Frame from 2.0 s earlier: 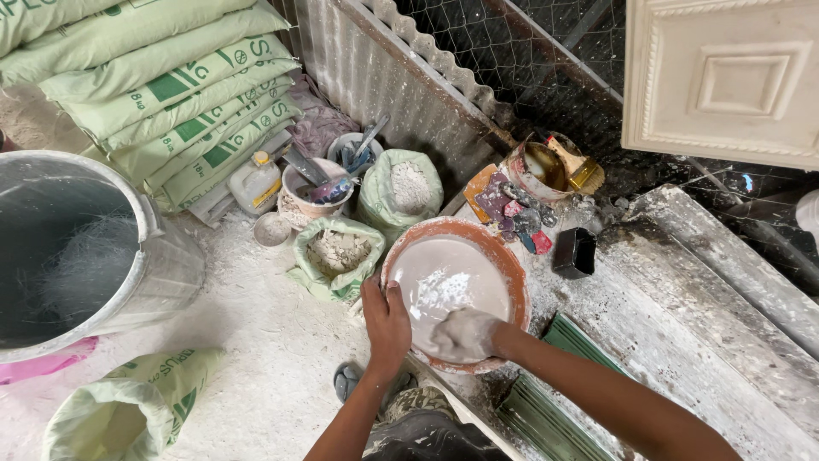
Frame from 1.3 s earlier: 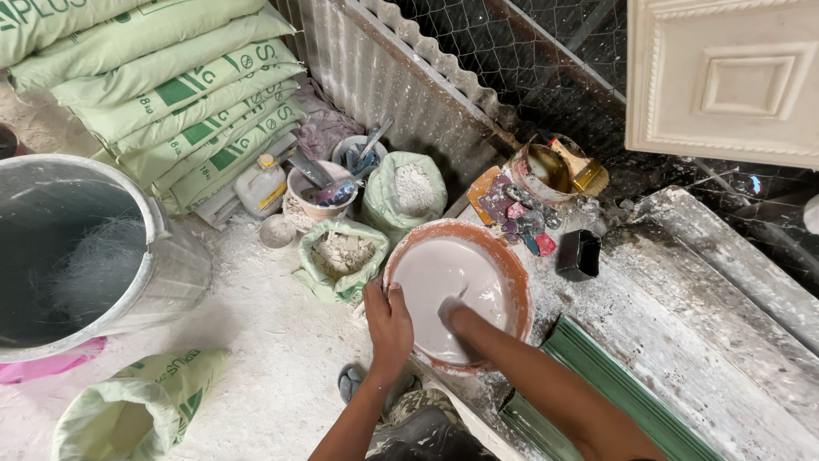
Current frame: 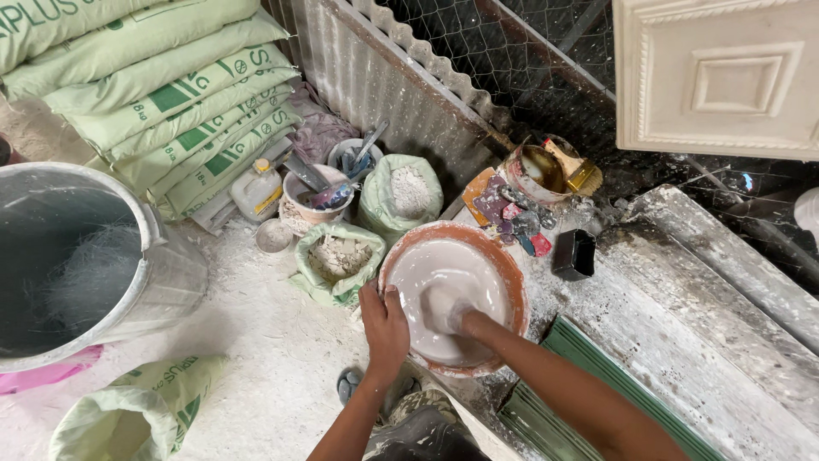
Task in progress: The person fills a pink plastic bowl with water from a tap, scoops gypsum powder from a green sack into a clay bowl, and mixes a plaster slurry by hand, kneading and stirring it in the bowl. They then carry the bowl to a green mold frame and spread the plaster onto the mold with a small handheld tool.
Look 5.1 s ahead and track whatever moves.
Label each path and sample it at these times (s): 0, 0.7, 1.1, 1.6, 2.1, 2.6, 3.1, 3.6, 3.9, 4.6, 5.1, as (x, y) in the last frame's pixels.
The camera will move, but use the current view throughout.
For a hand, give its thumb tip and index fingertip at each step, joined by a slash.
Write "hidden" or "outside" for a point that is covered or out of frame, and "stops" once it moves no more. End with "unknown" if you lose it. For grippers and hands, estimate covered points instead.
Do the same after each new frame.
terracotta-colored mixing bowl: (453, 298) (457, 292) (451, 285) (436, 283) (440, 289) (440, 296) stops
left hand: (390, 288)/(386, 280) (390, 279)/(388, 273) (376, 272)/(374, 267) (350, 277)/(351, 275) (358, 282)/(359, 277) (367, 289)/(369, 284) (372, 291)/(372, 285) stops
right hand: (429, 315)/(430, 311) (429, 329)/(432, 330) (428, 329)/(431, 327) (442, 331)/(442, 325) (443, 296)/(443, 291) (421, 340)/(416, 334) (432, 322)/(421, 310) (442, 337)/(436, 328) (421, 315)/(420, 308) (417, 319)/(410, 304) (436, 339)/(436, 337)

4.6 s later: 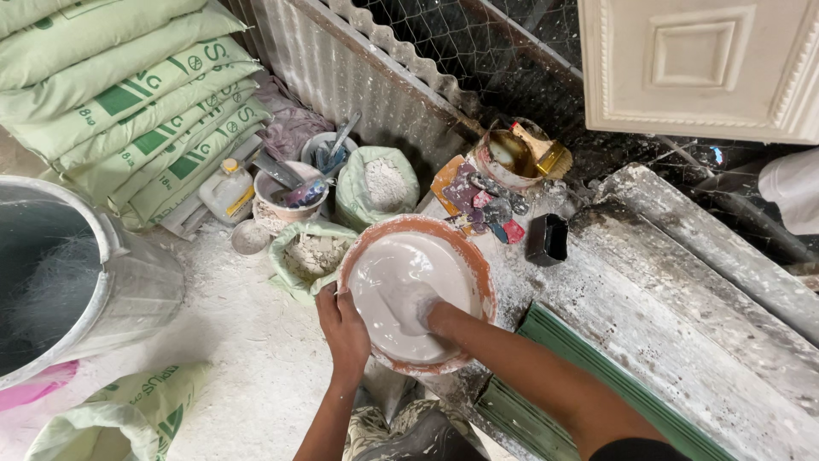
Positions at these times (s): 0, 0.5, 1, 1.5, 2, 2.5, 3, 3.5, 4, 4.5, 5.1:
terracotta-colored mixing bowl: (417, 295) (420, 290) (415, 290) (401, 285) (423, 298) stops
black plastic scoop: (546, 239) (546, 239) (546, 239) (546, 239) (546, 239) (502, 231) (492, 262) (406, 269) (384, 274) (378, 266) (514, 288)
left hand: (343, 291)/(342, 282) (346, 289)/(347, 279) (342, 289)/(342, 279) (322, 290)/(321, 279) (433, 307)/(425, 292) (485, 235)/(477, 234) (453, 259)/(444, 236) (397, 282)/(395, 243) (383, 276)/(375, 265) (339, 273)/(338, 253) (473, 272)/(474, 261)
right hand: (396, 314)/(388, 299) (418, 332)/(419, 329) (423, 276)/(425, 275) (395, 289)/(397, 295) (488, 300)/(482, 287) (625, 433)/(618, 442) (587, 364)/(582, 374) (579, 361)/(573, 370) (577, 374)/(572, 382) (586, 376)/(581, 383) (622, 429)/(616, 435)

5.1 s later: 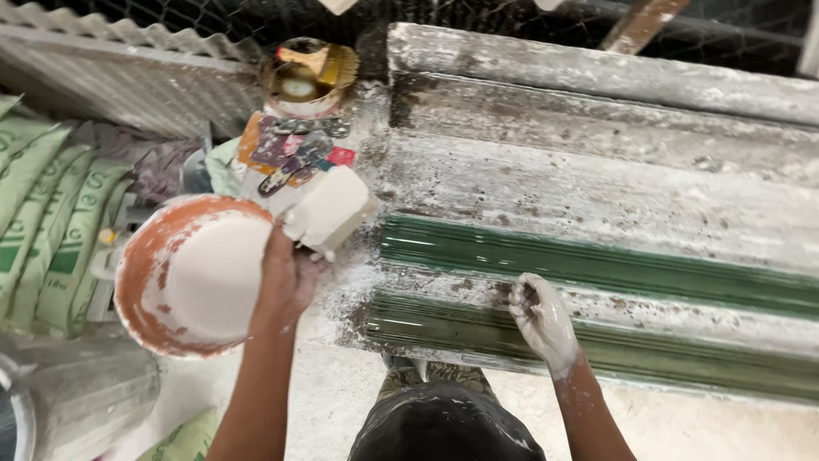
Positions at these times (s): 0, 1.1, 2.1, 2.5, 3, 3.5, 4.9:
black plastic scoop: (326, 210) (380, 238) (638, 265) (790, 284) outside outside outside
left hand: (288, 216)/(302, 203) (356, 243)/(355, 228) (605, 258)/(597, 241) (750, 276)/(741, 258) outside outside outside
right hand: (530, 276)/(526, 285) (575, 320)/(569, 325) (818, 395)/(816, 402) outside outside outside outside

